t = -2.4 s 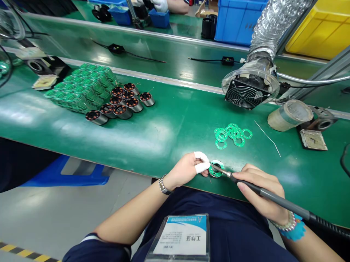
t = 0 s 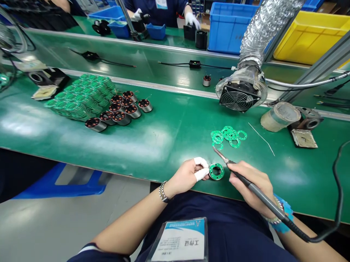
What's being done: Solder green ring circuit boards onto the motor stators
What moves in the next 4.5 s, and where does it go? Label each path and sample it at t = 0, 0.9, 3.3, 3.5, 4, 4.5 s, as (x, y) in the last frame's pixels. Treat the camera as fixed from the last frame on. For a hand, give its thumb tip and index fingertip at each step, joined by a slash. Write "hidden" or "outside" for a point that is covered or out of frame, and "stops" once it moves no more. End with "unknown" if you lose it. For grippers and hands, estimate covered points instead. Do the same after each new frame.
soldering iron: (247, 183) (261, 194) (242, 179) (253, 187) (261, 197) (262, 195)
right hand: (232, 178)/(226, 170) (241, 186)/(232, 180) (231, 179)/(229, 173) (238, 183)/(235, 176) (243, 191)/(234, 187) (248, 190)/(240, 186)

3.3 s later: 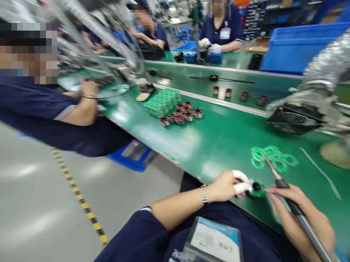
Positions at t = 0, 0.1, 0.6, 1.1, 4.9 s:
soldering iron: (293, 205) (308, 217) (320, 234) (322, 231) hidden
bunch of copper-wound stators: (237, 95) (237, 95) (237, 95) (237, 95) (209, 92)
left hand: (256, 189)/(250, 188) (255, 188)/(248, 188) (252, 188)/(248, 189) (253, 188)/(248, 189) (205, 94)/(211, 92)
right hand: (277, 201)/(276, 194) (287, 207)/(285, 198) (293, 218)/(282, 209) (301, 220)/(291, 210) unknown

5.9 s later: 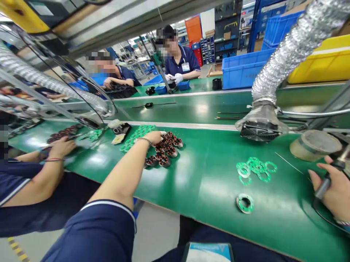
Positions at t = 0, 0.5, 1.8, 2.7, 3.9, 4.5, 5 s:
soldering iron: (327, 182) (274, 212) (262, 211) (261, 209) (258, 213) stops
left hand: (162, 138)/(165, 133) (225, 206)/(226, 195) (236, 204)/(236, 211) (238, 205)/(236, 209) (237, 208)/(234, 212) (230, 212)/(234, 205) (235, 207)/(235, 208)
right hand: (307, 170)/(318, 160) (260, 216)/(258, 202) (248, 211)/(247, 199) (249, 211)/(246, 199) (246, 216)/(243, 205) (246, 214)/(244, 202) (246, 214)/(245, 203)

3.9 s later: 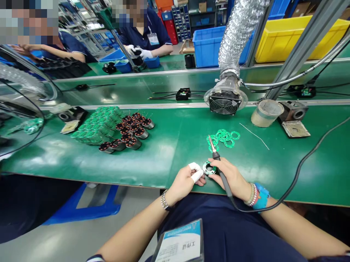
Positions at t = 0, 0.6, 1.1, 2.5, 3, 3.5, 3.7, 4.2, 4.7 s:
soldering iron: (220, 171) (221, 169) (221, 170) (221, 172) (222, 171) (221, 171) (222, 170) (221, 171) (231, 167)
left hand: (204, 172)/(203, 176) (198, 175)/(202, 170) (203, 171)/(203, 172) (205, 172)/(203, 175) (198, 176)/(202, 172) (202, 172)/(202, 172) (201, 172)/(203, 172) (208, 169)/(204, 168) (213, 183)/(209, 160)
right hand: (211, 175)/(209, 167) (211, 174)/(209, 164) (211, 174)/(210, 165) (213, 175)/(210, 165) (212, 175)/(210, 166) (211, 176)/(210, 166) (212, 175)/(210, 166) (212, 175)/(210, 166) (219, 170)/(218, 160)

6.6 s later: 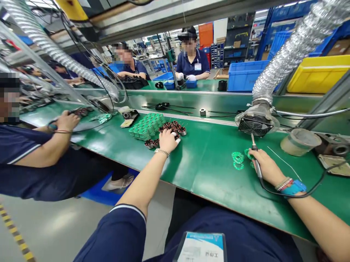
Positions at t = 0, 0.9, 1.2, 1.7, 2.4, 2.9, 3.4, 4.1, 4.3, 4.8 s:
soldering iron: (256, 160) (246, 191) (251, 193) (255, 197) (275, 210) (260, 202) (265, 201) (271, 205) stops
copper-wound motor stator: (175, 138) (224, 186) (223, 186) (224, 192) (225, 188) (228, 196) (224, 191) (224, 188) stops
green ring circuit board: (249, 154) (235, 184) (237, 185) (238, 188) (240, 187) stops
left hand: (179, 140)/(177, 136) (226, 198)/(229, 179) (226, 200)/(227, 181) (226, 201)/(231, 187) (227, 197)/(231, 182) (230, 208)/(235, 190) (228, 202)/(231, 186) (226, 197)/(231, 183) stops
right hand: (253, 159)/(246, 154) (236, 189)/(233, 184) (241, 190)/(237, 188) (245, 195)/(242, 190) (259, 203)/(254, 198) (244, 197)/(244, 188) (251, 197)/(248, 189) (258, 200)/(252, 196) stops

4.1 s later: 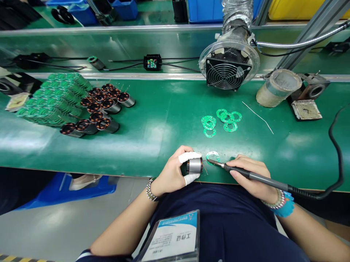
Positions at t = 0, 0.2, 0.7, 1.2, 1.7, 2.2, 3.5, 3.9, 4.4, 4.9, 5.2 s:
soldering iron: (246, 174) (246, 174) (246, 176) (248, 175) (252, 172) (247, 159) (220, 156) (229, 158) (232, 162) (227, 159) (226, 158)
copper-wound motor stator: (194, 165) (194, 165) (194, 165) (194, 165) (193, 164) (204, 163) (204, 162) (205, 163) (205, 163) (202, 165) (202, 165)
green ring circuit board: (213, 158) (213, 158) (213, 158) (213, 158) (213, 158) (224, 159) (206, 161) (207, 162) (205, 163) (201, 164) (201, 164)
left hand: (198, 174)/(202, 158) (198, 174)/(201, 157) (198, 173)/(201, 157) (198, 173)/(201, 157) (199, 174)/(200, 156) (208, 173)/(207, 155) (208, 170)/(203, 156) (202, 185)/(201, 148) (206, 172)/(206, 153) (199, 174)/(203, 154) (199, 174)/(203, 154)
right hand: (233, 171)/(226, 167) (233, 171)/(226, 167) (232, 173)/(225, 169) (234, 172)/(228, 168) (236, 168)/(232, 161) (227, 164)/(229, 148) (205, 176)/(203, 155) (213, 175)/(211, 150) (217, 166)/(215, 155) (217, 163)/(214, 146) (218, 162)/(213, 144)

